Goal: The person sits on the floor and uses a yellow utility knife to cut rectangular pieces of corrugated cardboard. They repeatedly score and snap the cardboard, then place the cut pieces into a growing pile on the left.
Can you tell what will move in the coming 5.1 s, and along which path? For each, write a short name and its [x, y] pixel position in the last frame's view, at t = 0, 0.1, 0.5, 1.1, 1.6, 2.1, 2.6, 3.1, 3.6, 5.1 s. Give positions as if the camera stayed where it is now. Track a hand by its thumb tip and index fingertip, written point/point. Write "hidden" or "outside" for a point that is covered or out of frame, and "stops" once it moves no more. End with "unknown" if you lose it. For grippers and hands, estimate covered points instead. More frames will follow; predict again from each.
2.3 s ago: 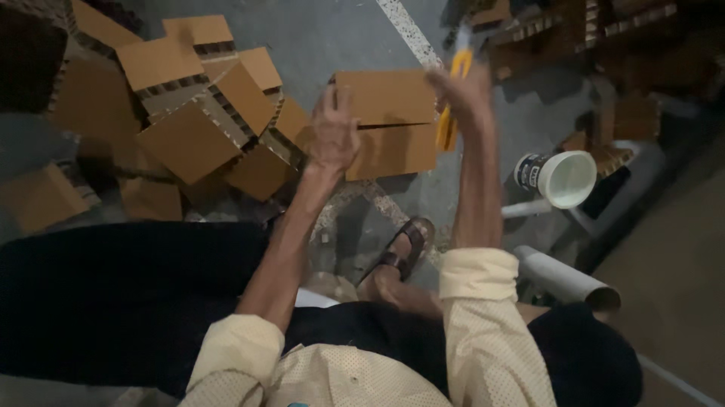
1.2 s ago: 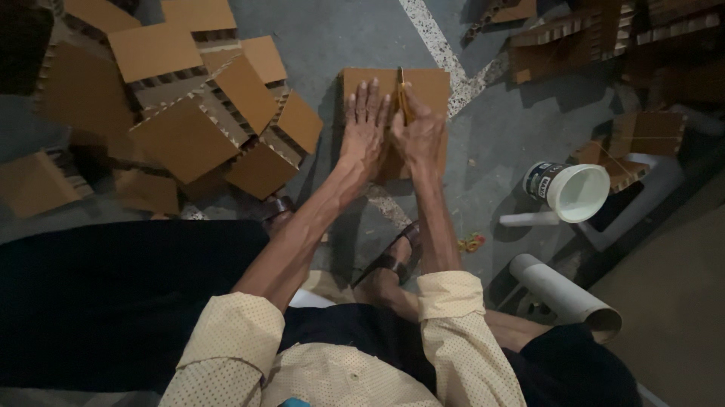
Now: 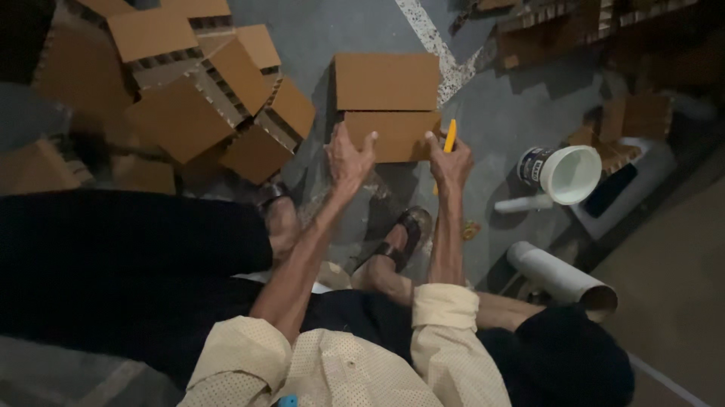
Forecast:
yellow utility knife: [449, 142] [453, 148] [454, 164] [438, 151] [416, 189] [386, 179] [424, 182] [432, 115] stops
rectangular brown cardboard piece: [392, 136] [389, 140] [395, 143] [387, 138] [386, 141] [388, 141] [385, 141] [377, 137] stops
left hand: [376, 132]/[345, 116] [369, 132]/[341, 124] [360, 147]/[345, 121] [349, 146]/[325, 109] [373, 97]/[366, 41] [372, 95]/[372, 64] [363, 88]/[335, 43] [336, 118]/[323, 110] [337, 118]/[326, 110] [339, 118]/[325, 94]
right hand: [428, 131]/[444, 130] [434, 136]/[442, 146] [439, 148]/[447, 145] [425, 141]/[436, 142] [416, 158]/[416, 173] [393, 153]/[391, 159] [420, 153]/[425, 166] [416, 115]/[426, 112] [413, 116]/[428, 120] [413, 118]/[431, 127]

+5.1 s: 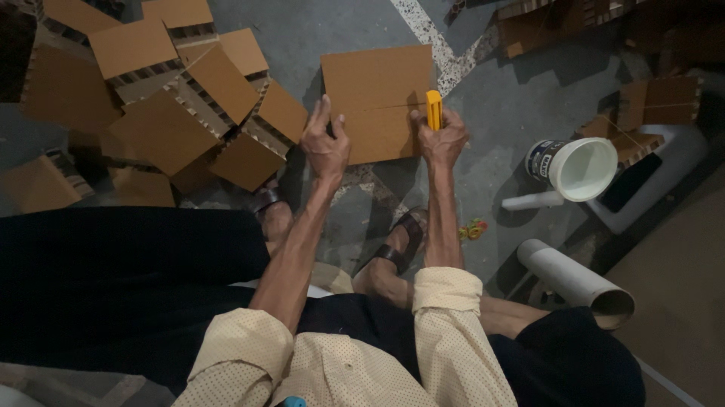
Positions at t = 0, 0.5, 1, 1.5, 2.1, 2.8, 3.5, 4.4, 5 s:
yellow utility knife: [434, 112] [436, 111] [435, 111] [437, 111] [446, 104] [383, 75] [383, 138] [397, 86] [398, 82]
left hand: [338, 116]/[323, 92] [341, 121]/[349, 88] [376, 177]/[359, 95] [371, 168]/[362, 96] [369, 160]/[371, 94] [360, 135]/[371, 93] [367, 158]/[367, 95] [370, 142]/[379, 99] [371, 155]/[380, 100]
right hand: [416, 114]/[436, 123] [418, 113]/[434, 117] [418, 113]/[434, 120] [420, 114]/[435, 114] [427, 109]/[453, 91] [383, 87]/[388, 63] [387, 143]/[382, 130] [396, 95]/[406, 64] [398, 96]/[404, 65]

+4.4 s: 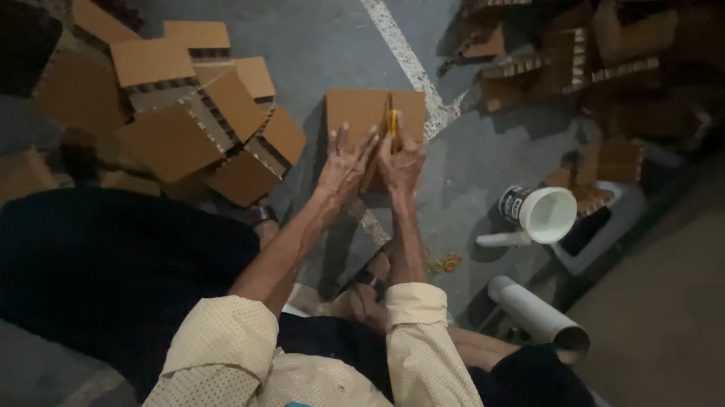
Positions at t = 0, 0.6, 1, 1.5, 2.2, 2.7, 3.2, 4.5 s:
yellow utility knife: [393, 125] [393, 122] [391, 120] [392, 122] [389, 116] [388, 161] [391, 199] [396, 119]
left hand: [361, 174]/[374, 136] [362, 186]/[375, 136] [360, 175]/[375, 135] [363, 182]/[373, 136] [356, 174]/[372, 138] [359, 190]/[372, 137] [359, 193]/[371, 137] [362, 171]/[376, 135]
right hand: [391, 133]/[402, 108] [392, 134]/[399, 108] [390, 130]/[397, 104] [391, 133]/[397, 108] [391, 125]/[394, 100] [392, 174]/[396, 151] [391, 210]/[394, 186] [395, 129]/[404, 104]

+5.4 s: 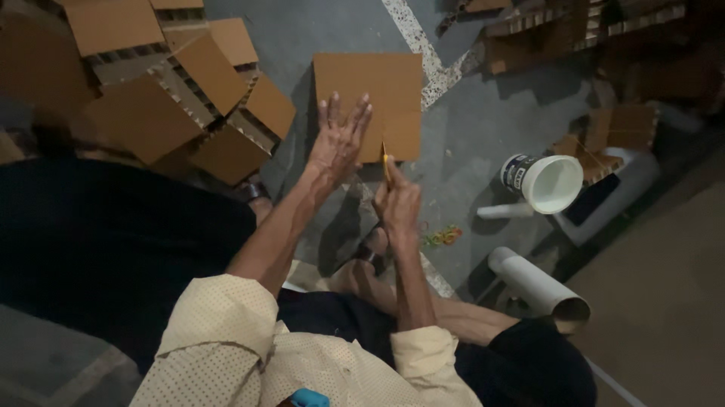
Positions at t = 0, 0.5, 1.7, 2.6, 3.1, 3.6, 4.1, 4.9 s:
yellow utility knife: [386, 167] [386, 192] [416, 219] [451, 207] [505, 147] [406, 212] [418, 212] [449, 232]
rectangular brown cardboard piece: [368, 137] [368, 137] [364, 195] [364, 213] [330, 200] [201, 80] stops
rectangular brown cardboard piece: [368, 83] [368, 83] [368, 83] [368, 83] [368, 83] [368, 83] [395, 97] [377, 219]
left hand: [356, 167]/[367, 109] [356, 168]/[369, 108] [385, 187]/[355, 188] [358, 224]/[367, 193] [328, 217]/[337, 181] [184, 132]/[100, 81] [372, 120]/[391, 54] [403, 217]/[387, 204]
right hand: [387, 182]/[388, 160] [380, 205]/[390, 186] [390, 207]/[404, 198] [460, 180]/[443, 188] [559, 128]/[554, 94] [402, 180]/[402, 178] [412, 182]/[414, 187] [430, 211]/[428, 207]

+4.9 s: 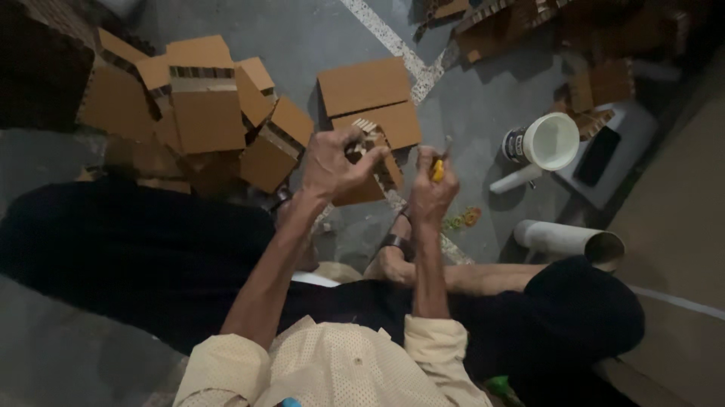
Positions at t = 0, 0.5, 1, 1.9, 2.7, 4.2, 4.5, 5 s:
yellow utility knife: [438, 170] [438, 161] [428, 129] [418, 131] [407, 151] [375, 75] [373, 138] [392, 115]
rectangular brown cardboard piece: [365, 164] [367, 181] [252, 116] [131, 87] stops
left hand: [382, 148]/[367, 145] [375, 167]/[371, 144] [219, 130]/[220, 90] [345, 76]/[311, 42] [349, 87]/[341, 42] [353, 135]/[361, 98] [356, 129]/[360, 96] [357, 131]/[372, 96]
right hand: [414, 153]/[414, 153] [433, 140]/[425, 145] [420, 122]/[418, 117] [387, 147]/[426, 114] [385, 159]/[419, 136] [373, 74]/[374, 77] [373, 136]/[372, 128] [384, 115]/[398, 98]

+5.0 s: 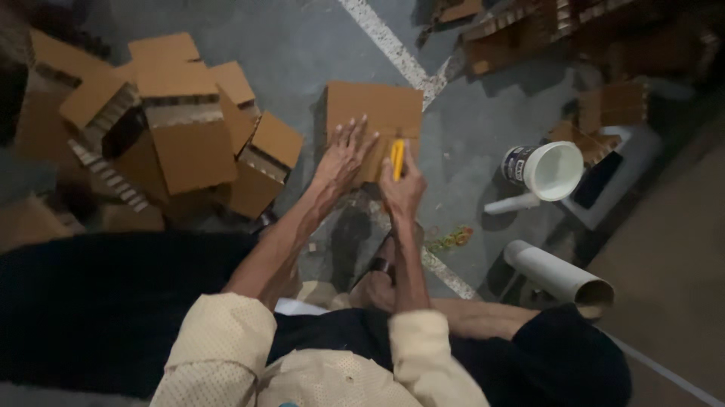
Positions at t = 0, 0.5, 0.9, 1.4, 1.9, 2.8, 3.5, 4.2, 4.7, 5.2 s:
yellow utility knife: [398, 158] [390, 113] [392, 110] [393, 110] [391, 109] [389, 111] [387, 126] [384, 184] [383, 200] [397, 130]
right hand: [389, 159]/[406, 140] [390, 122]/[397, 99] [392, 120]/[398, 97] [393, 122]/[398, 98] [390, 119]/[398, 95] [390, 121]/[396, 97] [389, 135]/[394, 112] [384, 195]/[385, 173] [382, 217]/[385, 197] [395, 134]/[406, 112]

